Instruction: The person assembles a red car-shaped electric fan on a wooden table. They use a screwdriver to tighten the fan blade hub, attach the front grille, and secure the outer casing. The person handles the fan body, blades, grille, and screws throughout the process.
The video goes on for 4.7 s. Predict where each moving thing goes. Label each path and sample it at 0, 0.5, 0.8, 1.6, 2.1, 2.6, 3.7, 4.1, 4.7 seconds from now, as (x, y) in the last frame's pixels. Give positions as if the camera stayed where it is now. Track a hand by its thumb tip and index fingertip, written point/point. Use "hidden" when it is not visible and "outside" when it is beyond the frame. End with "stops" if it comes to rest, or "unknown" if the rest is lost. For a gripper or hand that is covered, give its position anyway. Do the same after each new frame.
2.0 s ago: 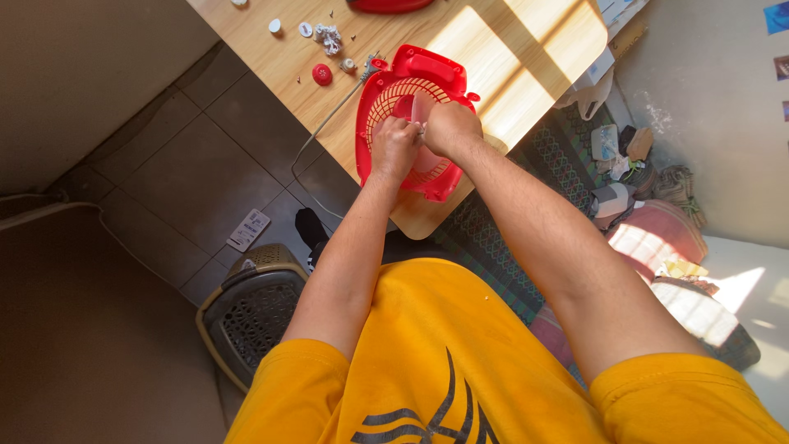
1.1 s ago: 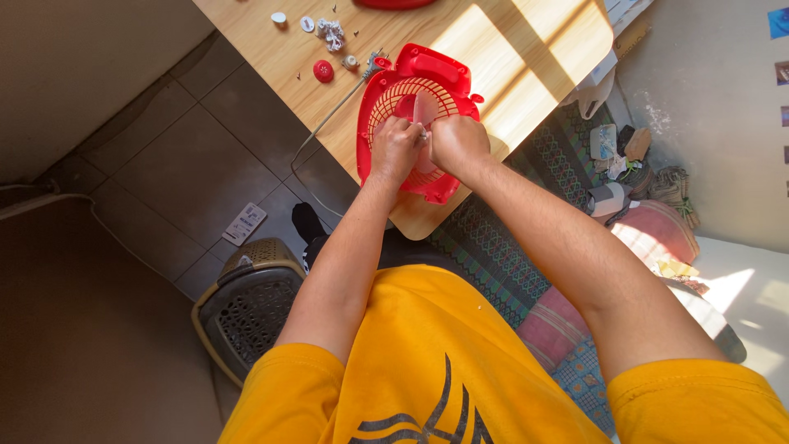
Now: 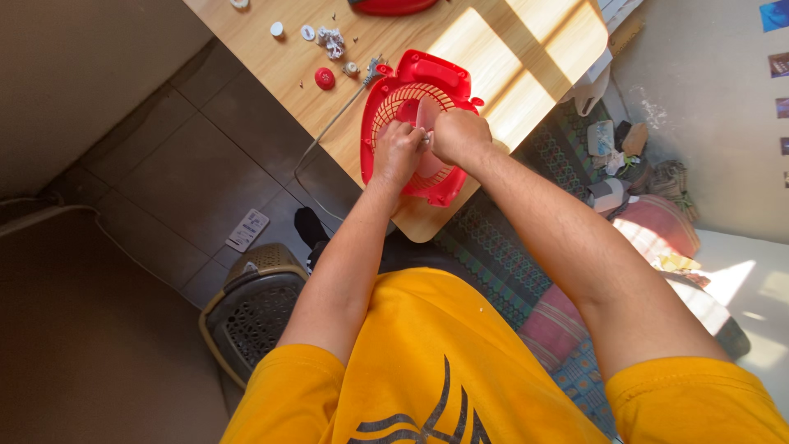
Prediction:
black-handled screwdriver: hidden hidden hidden hidden (435, 142) hidden hidden (439, 131) (480, 154)
right hand: (432, 140)/(447, 139) (442, 144)/(448, 142) (435, 149)/(440, 149) (433, 149)/(437, 150) (441, 146)/(443, 142) (431, 156)/(433, 157) (426, 152)/(430, 151) (440, 128)/(449, 134) (468, 163)/(464, 162)

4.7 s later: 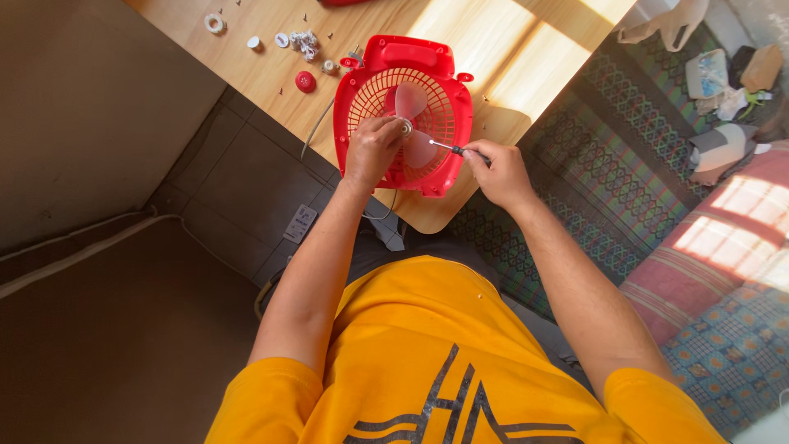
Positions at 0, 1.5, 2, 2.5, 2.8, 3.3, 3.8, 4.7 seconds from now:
black-handled screwdriver: (457, 150) (361, 6) (348, 17) (344, 10) stops
red car-face front casing: (345, 1) (345, 1) (345, 1) outside outside outside (405, 78) (387, 123)
left hand: (403, 139)/(402, 124) (296, 107)/(287, 91) (273, 81)/(269, 72) (270, 79)/(269, 74) (268, 83)/(268, 78) (265, 82)/(266, 74) (259, 66)/(281, 52) (333, 132)/(312, 105)
right hand: (466, 152)/(464, 151) (368, 12)/(366, 4) (365, 24)/(367, 20) (360, 3)/outside outside outside (451, 135)/(434, 120) (447, 162)/(431, 161)

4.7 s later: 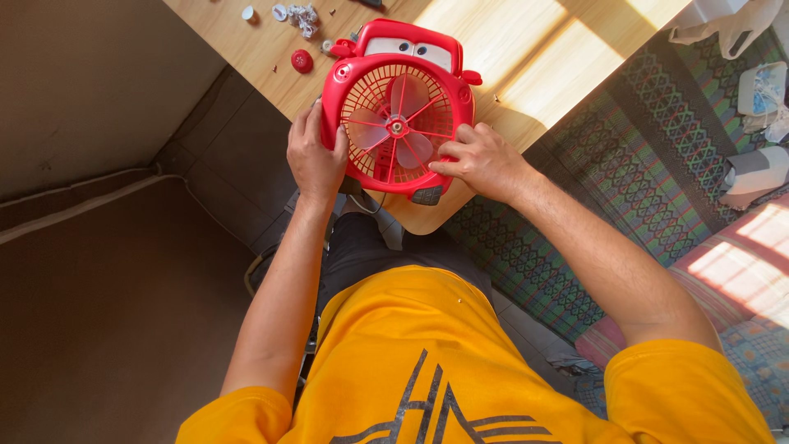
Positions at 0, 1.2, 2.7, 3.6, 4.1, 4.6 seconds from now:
right hand: (451, 169)/(434, 167) (450, 145)/(483, 108) (457, 140)/(485, 107) stops

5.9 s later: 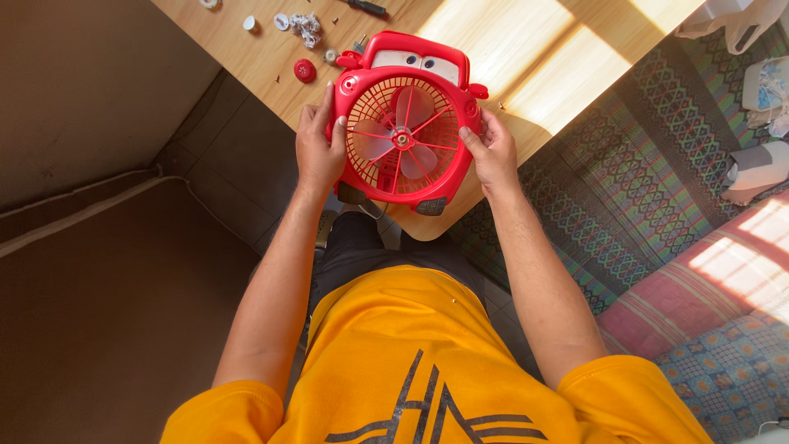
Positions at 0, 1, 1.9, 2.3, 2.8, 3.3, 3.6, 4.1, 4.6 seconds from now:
left hand: (342, 118)/(330, 83) (343, 117)/(327, 83) (343, 114)/(329, 82) (350, 115)/(327, 78) (349, 111)/(330, 75) (351, 110)/(335, 69) (351, 110)/(335, 72) (350, 108)/(333, 67) (348, 109)/(333, 78)

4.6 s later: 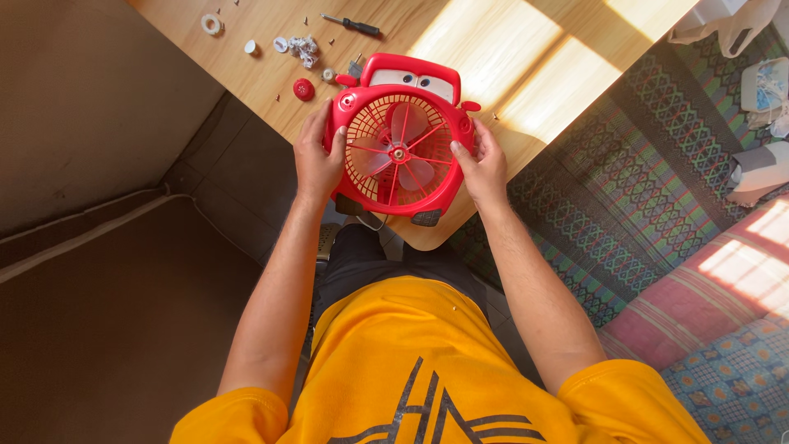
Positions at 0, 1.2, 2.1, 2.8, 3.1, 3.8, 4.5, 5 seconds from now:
white round fan grille: hidden hidden outside outside outside (388, 139) (393, 148) (394, 149)
left hand: (343, 127)/(329, 97) (327, 117)/(307, 81) (241, 83)/(226, 59) (245, 87)/(233, 66) (253, 84)/(240, 61) (344, 128)/(349, 110) (344, 153)/(336, 135) (374, 170)/(357, 127)
right hand: (454, 143)/(472, 118) (424, 119)/(431, 87) outside outside outside (408, 157)/(391, 143) (425, 170)/(426, 138) (421, 171)/(420, 145)

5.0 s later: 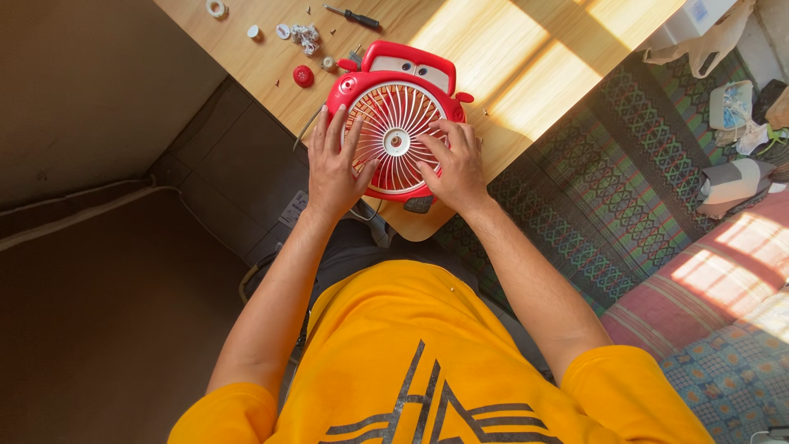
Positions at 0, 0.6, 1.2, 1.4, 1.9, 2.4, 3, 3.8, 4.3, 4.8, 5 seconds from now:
red fan rear body with blades: (396, 139) (402, 141) (405, 143) (406, 143) (407, 144) (406, 145) (414, 142) stops
red car-face front casing: (397, 131) (404, 133) (407, 135) (407, 135) (408, 136) (406, 136) (416, 135) stops
white round fan grille: (396, 142) (403, 144) (405, 146) (406, 146) (407, 146) (406, 147) (415, 140) stops
white plastic ring nut: (216, 7) (216, 7) (216, 7) (216, 7) (216, 7) (216, 7) (216, 7) (216, 7) (216, 7) outside outside
left hand: (374, 161)/(360, 116) (381, 160)/(381, 109) (381, 165)/(376, 110) (381, 167)/(376, 112) (382, 183)/(370, 131) (380, 178)/(365, 130) (316, 120)/(291, 85) (223, 96)/(209, 74) (247, 39)/(236, 19) (258, 16)/outside (253, 10)/outside
right hand: (421, 166)/(422, 139) (402, 169)/(404, 150) (433, 161)/(430, 138) (433, 171)/(435, 141) (440, 164)/(434, 143) (441, 164)/(436, 144) (372, 118)/(362, 102) outside outside (354, 47)/(349, 40) (344, 72)/(353, 58)

